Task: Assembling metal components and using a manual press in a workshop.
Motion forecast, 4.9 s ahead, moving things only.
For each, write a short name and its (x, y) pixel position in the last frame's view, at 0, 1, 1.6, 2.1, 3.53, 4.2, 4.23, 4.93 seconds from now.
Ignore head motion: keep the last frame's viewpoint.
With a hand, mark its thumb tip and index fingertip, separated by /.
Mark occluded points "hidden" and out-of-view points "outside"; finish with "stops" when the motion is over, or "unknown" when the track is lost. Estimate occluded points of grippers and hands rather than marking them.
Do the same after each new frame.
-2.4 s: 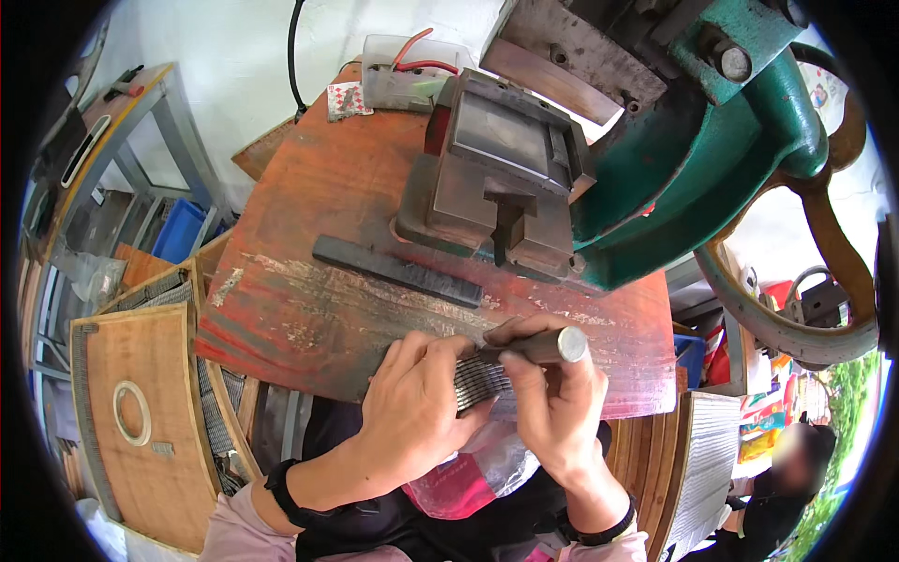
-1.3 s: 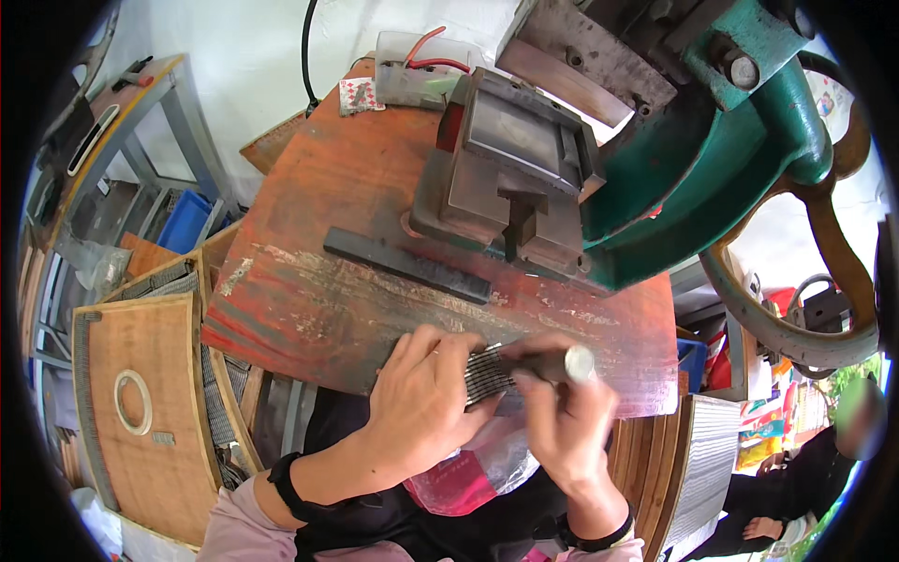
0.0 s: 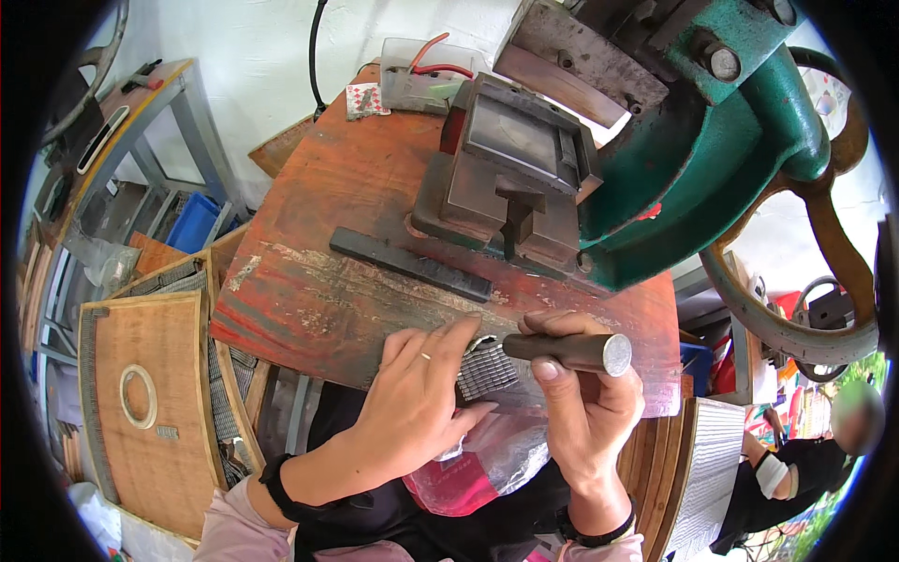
cylindrical steel rod: (567, 350) (567, 331) (560, 358) (512, 373) (533, 375) (465, 371) (450, 382) (179, 378)
bundle of small metal strips: (486, 371) (483, 369) (478, 371) (474, 367) (478, 374) (465, 431) (468, 435) (486, 395)
left hand: (478, 405)/(472, 320) (479, 401)/(448, 304) (475, 400)/(447, 304) (475, 401)/(446, 303) (479, 395)/(429, 305) (455, 423)/(439, 357) (443, 430)/(429, 373) (185, 400)/(177, 397)
right hand: (524, 360)/(543, 326) (519, 337)/(543, 300) (517, 368)/(531, 338) (481, 393)/(495, 358) (498, 391)/(512, 361) (445, 419)/(458, 372) (438, 428)/(450, 376) (508, 402)/(493, 345)

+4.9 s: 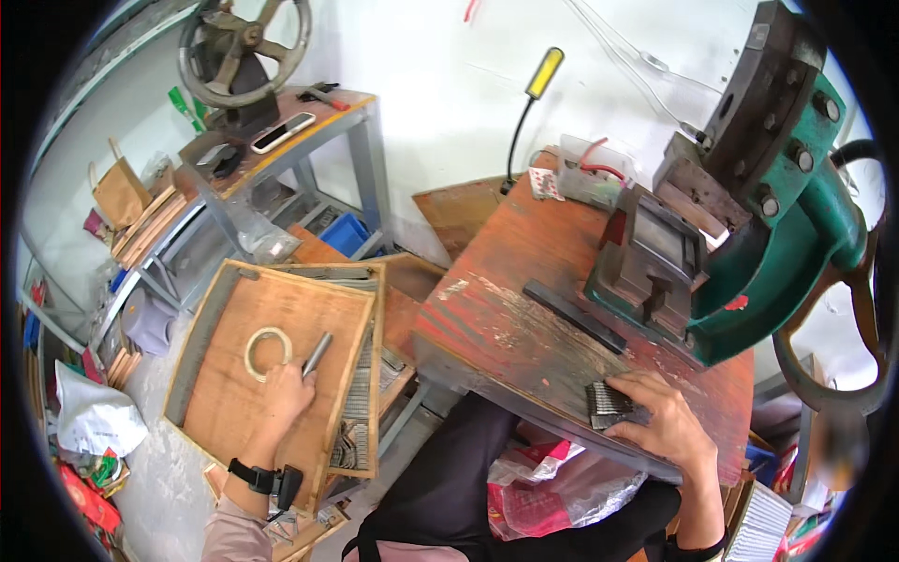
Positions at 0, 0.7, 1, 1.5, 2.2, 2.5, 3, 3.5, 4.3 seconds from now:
cylindrical steel rod: (316, 354) hidden hidden hidden hidden hidden hidden (325, 372) (325, 372)
bundle of small metal strips: (610, 403) (638, 503) outside outside outside outside hidden hidden hidden
bundle of small metal strips: hidden hidden hidden hidden hidden hidden hidden (172, 397) (199, 407)
right hand: (613, 426)/(614, 379) (606, 514)/(635, 483) outside outside outside outside outside (570, 485)/(574, 475) (517, 462)/(513, 453)

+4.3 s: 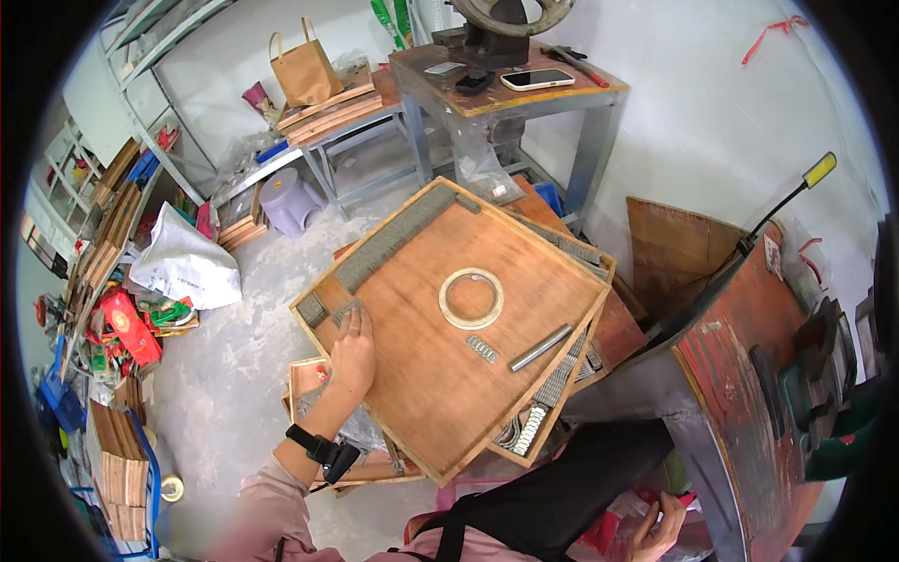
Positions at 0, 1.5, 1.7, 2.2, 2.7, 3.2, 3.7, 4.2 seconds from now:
bundle of small metal strips: (347, 315) (497, 361) (726, 469) (757, 478) (843, 360) (843, 354) (853, 358) (853, 358)
flat dark metal bar: (767, 391) (767, 391) (767, 391) (767, 391) (767, 391) (765, 397) (837, 355) (829, 349)
left hand: (363, 338)/(362, 310) (491, 380)/(505, 334) (695, 479)/(740, 447) (730, 480)/(775, 446) (833, 363)/(846, 274) (758, 378)/(766, 364) (818, 350)/(826, 327) (825, 353)/(825, 319)
right hand: (660, 503)/(664, 494) (699, 523)/(712, 515) (711, 520)/(763, 494) (732, 495)/(774, 461) (830, 378)/(857, 369) (835, 368)/(861, 361) (797, 482)/(826, 472) unknown

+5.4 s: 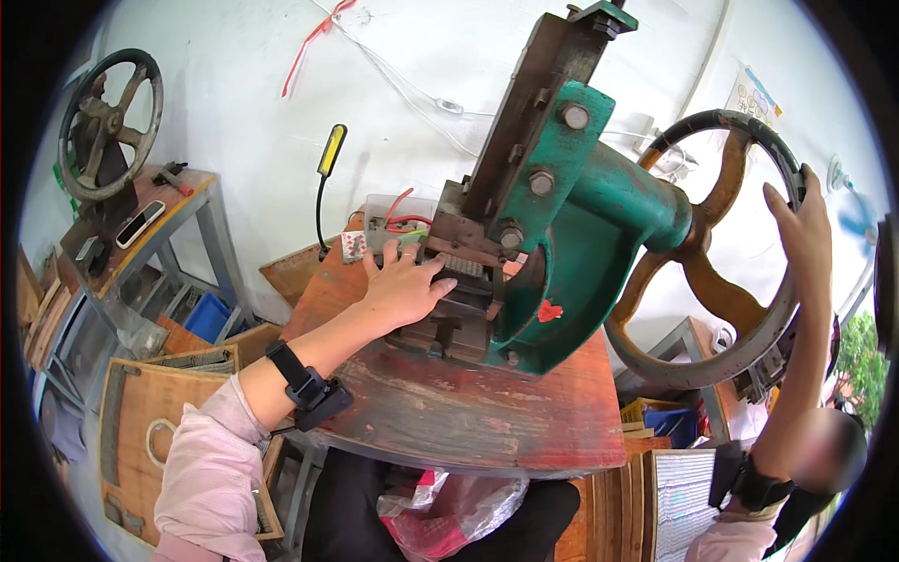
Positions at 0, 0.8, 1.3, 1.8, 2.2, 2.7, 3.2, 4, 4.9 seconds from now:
bundle of small metal strips: (462, 264) (462, 264) (462, 264) (462, 264) (462, 264) (462, 264) (462, 264) (402, 357) (441, 489)
flat dark metal bar: (447, 280) (428, 278) (430, 276) (430, 276) (425, 276) (429, 274) (373, 380) stops
large handwheel of the green press: (698, 236) (689, 235) (703, 233) (703, 232) (686, 231) (684, 224) (695, 237) (689, 233) (689, 233)
left hand: (450, 284)/(435, 261) (444, 284)/(425, 278) (452, 285)/(437, 282) (450, 279)/(437, 276) (446, 279)/(432, 273) (428, 283)/(391, 250) (408, 304)/(393, 263) (408, 369)/(387, 342) (433, 490)/(420, 479)
right hand: (780, 183)/(804, 165) (709, 333)/(722, 324) (719, 344)/(719, 340) (802, 245)/(787, 278) (739, 309)/(740, 311) (764, 159)/(780, 178) (766, 175)/(781, 199) (501, 419)/(516, 389) (446, 459)/(442, 437)

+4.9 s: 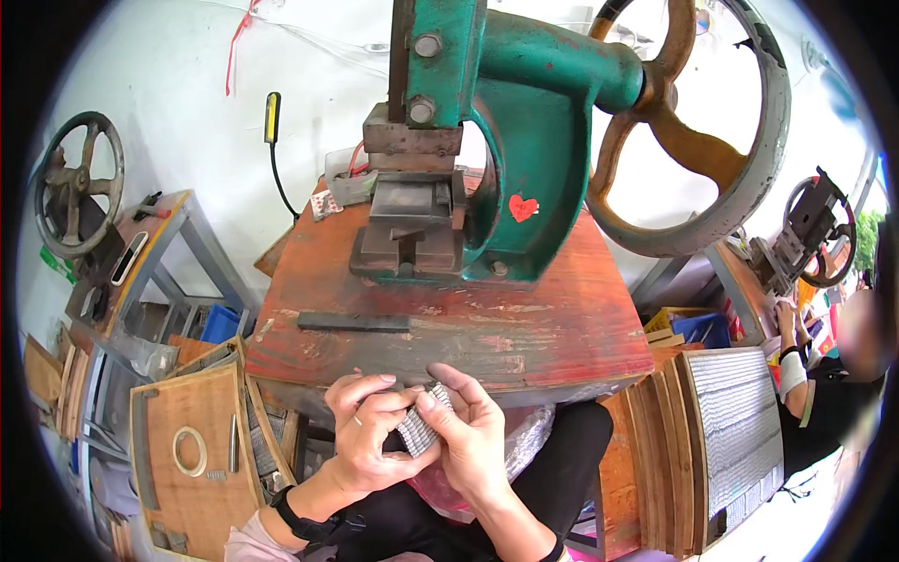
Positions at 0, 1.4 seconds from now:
bundle of small metal strips: (423, 420) (179, 452)
left hand: (434, 430)/(408, 416) (207, 471)/(182, 459)
right hand: (436, 389)/(433, 367) (240, 459)/(227, 435)

